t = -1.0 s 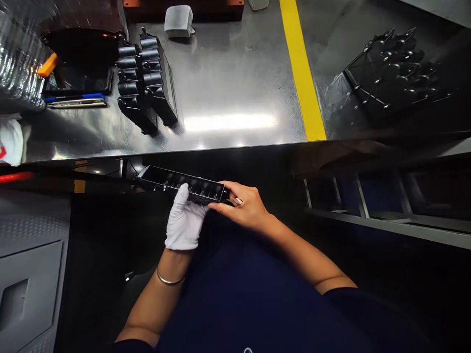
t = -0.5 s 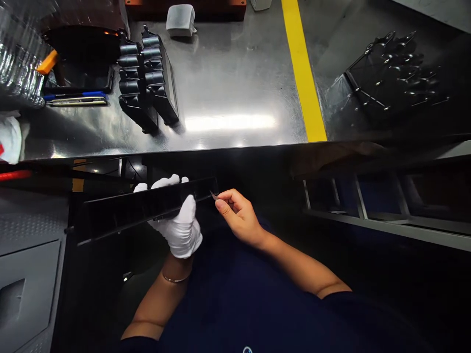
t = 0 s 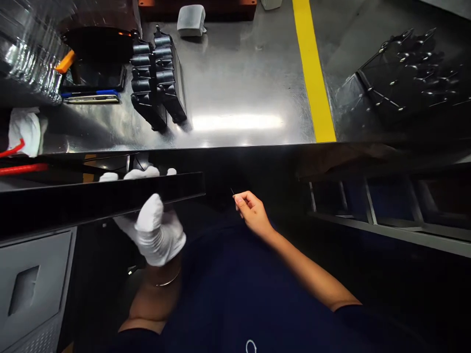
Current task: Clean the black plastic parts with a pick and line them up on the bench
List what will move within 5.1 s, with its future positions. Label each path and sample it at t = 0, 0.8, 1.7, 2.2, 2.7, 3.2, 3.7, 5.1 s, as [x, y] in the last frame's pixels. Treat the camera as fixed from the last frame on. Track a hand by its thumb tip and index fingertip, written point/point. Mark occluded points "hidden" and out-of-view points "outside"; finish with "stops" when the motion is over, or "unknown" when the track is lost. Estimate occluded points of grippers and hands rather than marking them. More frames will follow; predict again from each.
black ribbed plastic part: [99, 201] hidden [210, 229] [208, 249] [216, 230] [215, 203] [222, 211] [225, 221]
thin metal pick: [235, 196] [239, 208] [257, 187] [266, 181] [246, 184] [254, 183] [272, 194] [261, 204]
right hand: [235, 196]/[234, 202] [235, 208]/[230, 206] [249, 190]/[245, 189] [249, 203]/[245, 199] [242, 184]/[239, 192] [246, 191]/[246, 188] [241, 224]/[262, 209] [249, 210]/[262, 217]

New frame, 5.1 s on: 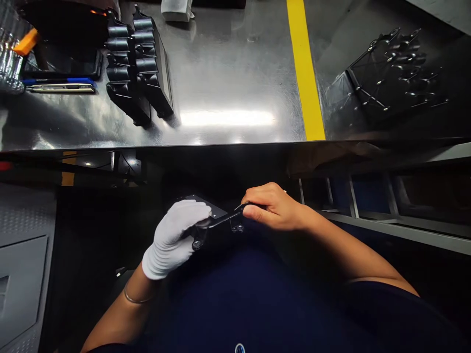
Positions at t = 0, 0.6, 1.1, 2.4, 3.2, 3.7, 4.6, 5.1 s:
black ribbed plastic part: [215, 222] [211, 225] [211, 219] [190, 192] [200, 203] [194, 205] [198, 202] [201, 203]
thin metal pick: [252, 203] [249, 199] [252, 195] [228, 196] [239, 184] [233, 192] [241, 218] [244, 212]
left hand: [204, 230]/[211, 217] [206, 224]/[213, 205] [207, 213]/[214, 204] [192, 192]/[195, 182] [196, 201]/[201, 193] [199, 204]/[202, 197] [201, 208]/[204, 196] [201, 203]/[207, 199]
right hand: [239, 209]/[253, 216] [230, 252]/[242, 219] [224, 235]/[242, 212] [217, 195]/[216, 195] [238, 184]/[237, 189] [230, 194]/[229, 198] [226, 241]/[243, 225] [234, 227]/[248, 219]

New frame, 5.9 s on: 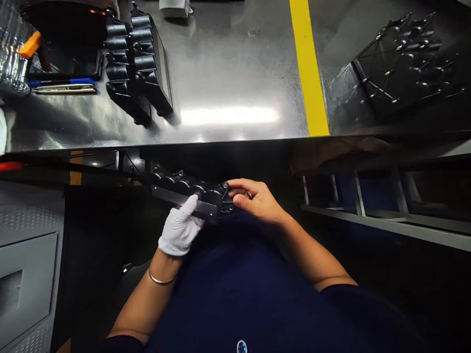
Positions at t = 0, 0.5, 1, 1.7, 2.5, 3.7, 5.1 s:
black ribbed plastic part: [191, 194] [200, 193] [199, 199] [206, 201] [217, 213] [203, 199] [199, 201]
thin metal pick: [247, 194] [247, 189] [254, 177] [245, 205] [259, 184] [230, 192] [241, 199]
left hand: [196, 194]/[198, 186] [205, 197]/[205, 181] [206, 214]/[206, 202] [213, 203]/[208, 199] [207, 209]/[211, 200] [200, 204]/[199, 189] [199, 203]/[205, 185]
right hand: [230, 199]/[222, 188] [230, 188]/[230, 193] [251, 180]/[254, 187] [226, 225]/[245, 210] [238, 203]/[251, 206] [230, 191]/[222, 198] [235, 200]/[228, 201]

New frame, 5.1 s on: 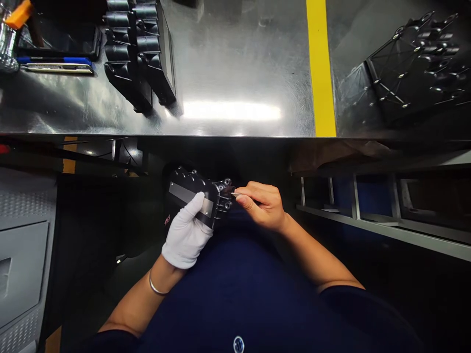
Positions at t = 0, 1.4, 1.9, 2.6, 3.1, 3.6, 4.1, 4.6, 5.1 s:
black ribbed plastic part: [199, 196] [170, 195] [161, 197] [178, 192] [187, 196] [200, 198] [201, 197] [201, 198] [210, 201]
thin metal pick: [243, 197] [233, 202] [232, 202] [254, 198] [266, 201] [268, 194] [269, 193] [266, 192] [262, 196]
left hand: [198, 199]/[206, 180] [190, 203]/[184, 187] [201, 210]/[197, 205] [207, 200]/[203, 194] [212, 202]/[211, 195] [214, 202]/[217, 195] [214, 201]/[217, 194] [214, 202]/[218, 197] [213, 200]/[219, 201]
right hand: [238, 197]/[229, 198] [228, 203]/[224, 211] [228, 202]/[227, 213] [235, 195]/[234, 202] [235, 219]/[246, 223] [236, 215]/[245, 214] [237, 213]/[245, 212] [238, 217]/[251, 218] [239, 232]/[230, 212]

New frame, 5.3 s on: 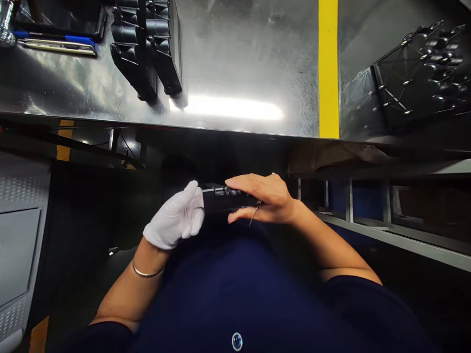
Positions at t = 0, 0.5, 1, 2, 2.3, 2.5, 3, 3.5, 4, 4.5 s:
black ribbed plastic part: [222, 200] [215, 218] [216, 222] [218, 220] [219, 219] [219, 219] [222, 224] [225, 226] [222, 219] [224, 220]
thin metal pick: [256, 209] [244, 178] [238, 209] [238, 196] [235, 202] [235, 202] [238, 205] [247, 214] [241, 209] [248, 215]
left hand: [212, 190]/[220, 195] [209, 193]/[202, 202] [214, 201]/[206, 208] [212, 201]/[205, 208] [210, 199]/[205, 205] [211, 200]/[206, 205] [216, 201]/[208, 207] [221, 200]/[210, 207] [216, 196]/[207, 204] [219, 203]/[210, 207]
right hand: [230, 221]/[224, 190] [241, 184]/[230, 185] [238, 209]/[223, 199] [240, 196]/[238, 208] [234, 202]/[233, 211] [235, 202]/[232, 211] [238, 205]/[235, 214] [247, 213]/[248, 226] [242, 208]/[242, 218] [247, 245]/[249, 231]

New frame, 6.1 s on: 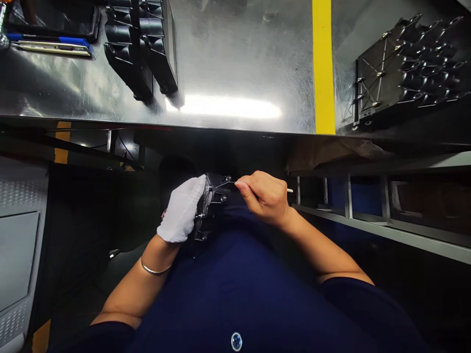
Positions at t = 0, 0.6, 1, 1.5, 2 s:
black ribbed plastic part: [210, 204] [212, 204] [214, 200] [216, 199] [207, 181]
thin metal pick: [258, 186] [256, 191] [241, 195] [254, 196] [231, 211]
left hand: [212, 183]/[212, 190] [207, 181]/[207, 198] [201, 180]/[205, 187] [200, 182]/[202, 186] unknown
right hand: [239, 184]/[238, 188] [233, 189]/[233, 196] [235, 197]/[234, 205] [230, 230]/[244, 214] [212, 211]/[220, 183]

